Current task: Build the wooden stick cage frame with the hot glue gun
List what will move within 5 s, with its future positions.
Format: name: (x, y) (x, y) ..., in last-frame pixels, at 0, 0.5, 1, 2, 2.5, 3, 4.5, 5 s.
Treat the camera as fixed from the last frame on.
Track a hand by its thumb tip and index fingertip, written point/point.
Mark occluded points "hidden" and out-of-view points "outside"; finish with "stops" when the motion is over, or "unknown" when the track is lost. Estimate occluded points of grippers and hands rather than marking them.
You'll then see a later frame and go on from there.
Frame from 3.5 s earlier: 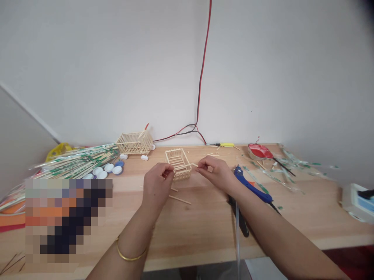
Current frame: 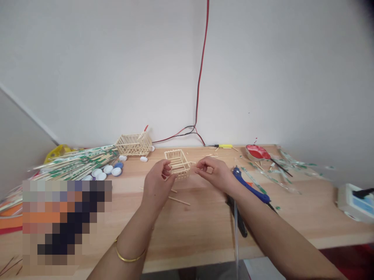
small wooden stick cage frame: (178, 165) (177, 166) (181, 165) (183, 165) (187, 162) (187, 160) (188, 157) (186, 164)
left hand: (173, 174)/(171, 163) (170, 181)/(169, 165) (183, 188)/(176, 171) (178, 171)/(175, 180) (165, 163)/(163, 171) (181, 170)/(181, 170) (159, 159)/(162, 167) (179, 170)/(173, 159)
right hand: (197, 170)/(199, 171) (195, 173)/(196, 172) (194, 182)/(198, 159) (190, 178)/(193, 163) (200, 173)/(198, 162) (201, 169)/(197, 160) (199, 171)/(200, 152) (191, 179)/(199, 167)

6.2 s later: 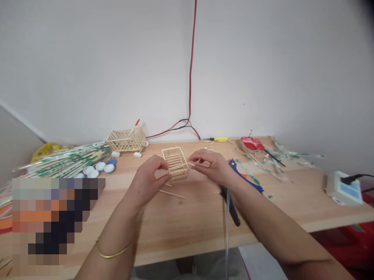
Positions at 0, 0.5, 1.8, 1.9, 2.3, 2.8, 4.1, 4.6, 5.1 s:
short wooden stick: (169, 184) (169, 184) (169, 184) (169, 184) (169, 184) (169, 184) (169, 184) (159, 187) (178, 183)
left hand: (168, 173)/(166, 172) (166, 171)/(166, 172) (165, 168)/(166, 166) (167, 168)/(166, 164) (167, 169)/(168, 164) (170, 170)/(171, 165) (150, 155)/(147, 170) (149, 182)/(154, 183) (162, 186)/(163, 191)
right hand: (193, 166)/(189, 162) (192, 165)/(187, 164) (190, 164)/(185, 160) (189, 166)/(185, 159) (187, 166)/(185, 163) (190, 164)/(188, 161) (190, 193)/(190, 195) (181, 200)/(184, 198) (194, 191)/(193, 185)

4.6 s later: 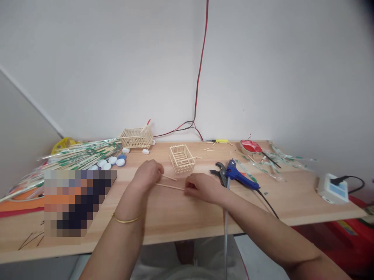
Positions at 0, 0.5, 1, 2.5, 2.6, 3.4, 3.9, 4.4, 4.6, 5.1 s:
short wooden stick: (168, 177) (188, 172) (199, 161) (194, 157) (194, 156) (197, 160) (207, 187) (216, 200) (219, 208) (211, 193)
left hand: (158, 175)/(162, 176) (172, 176)/(173, 181) (186, 170)/(192, 171) (181, 162)/(182, 164) (181, 162)/(182, 164) (182, 163)/(183, 168) (197, 183)/(186, 193) (213, 198)/(215, 202) (212, 209)/(213, 213) (198, 193)/(201, 194)
right hand: (187, 191)/(189, 190) (200, 181)/(198, 176) (207, 161)/(206, 160) (204, 158)/(203, 158) (204, 158)/(203, 158) (209, 159)/(209, 163) (221, 184)/(221, 193) (218, 197)/(218, 201) (221, 204)/(222, 209) (244, 181)/(244, 173)

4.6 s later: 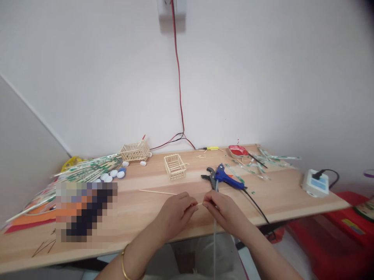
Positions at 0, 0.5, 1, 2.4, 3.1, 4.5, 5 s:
short wooden stick: (200, 204) (188, 190) (188, 183) (179, 166) (178, 165) (170, 181) (200, 198)
blue hot glue gun: (226, 178) (225, 176) (227, 176) (227, 176) (227, 176) (236, 161) (214, 186)
left hand: (196, 207)/(198, 211) (184, 194)/(188, 195) (177, 189)/(183, 186) (169, 169)/(171, 168) (169, 168)/(171, 166) (167, 186)/(171, 183) (194, 203)/(202, 199)
right hand: (205, 202)/(206, 207) (230, 183)/(229, 175) (201, 182)/(198, 177) (191, 164)/(187, 163) (191, 164)/(187, 163) (233, 169)/(232, 166) (204, 193)/(203, 193)

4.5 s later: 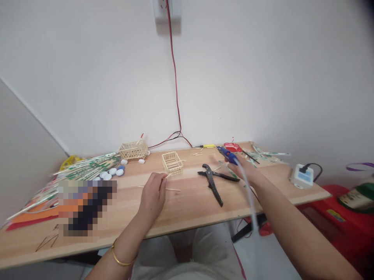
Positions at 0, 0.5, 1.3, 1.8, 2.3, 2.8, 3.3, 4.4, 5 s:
short wooden stick: (168, 176) (195, 190) (189, 191) (184, 189) (191, 190) (181, 162) (180, 161) (169, 159) (168, 159)
blue hot glue gun: (230, 156) (209, 178) (205, 180) (204, 179) (206, 178) (211, 169) (206, 168) (202, 165) (202, 165)
left hand: (165, 180)/(169, 177) (190, 194)/(197, 191) (183, 194)/(185, 195) (177, 192)/(179, 193) (184, 194)/(188, 192) (174, 167)/(175, 167) (173, 164)/(175, 166) (165, 163)/(166, 162) (164, 163)/(165, 162)
right hand: (227, 165)/(226, 161) (199, 186)/(199, 186) (198, 186)/(198, 186) (198, 184)/(198, 184) (201, 183)/(202, 185) (205, 176)/(206, 176) (201, 173)/(203, 174) (199, 169)/(199, 171) (198, 169)/(198, 172)

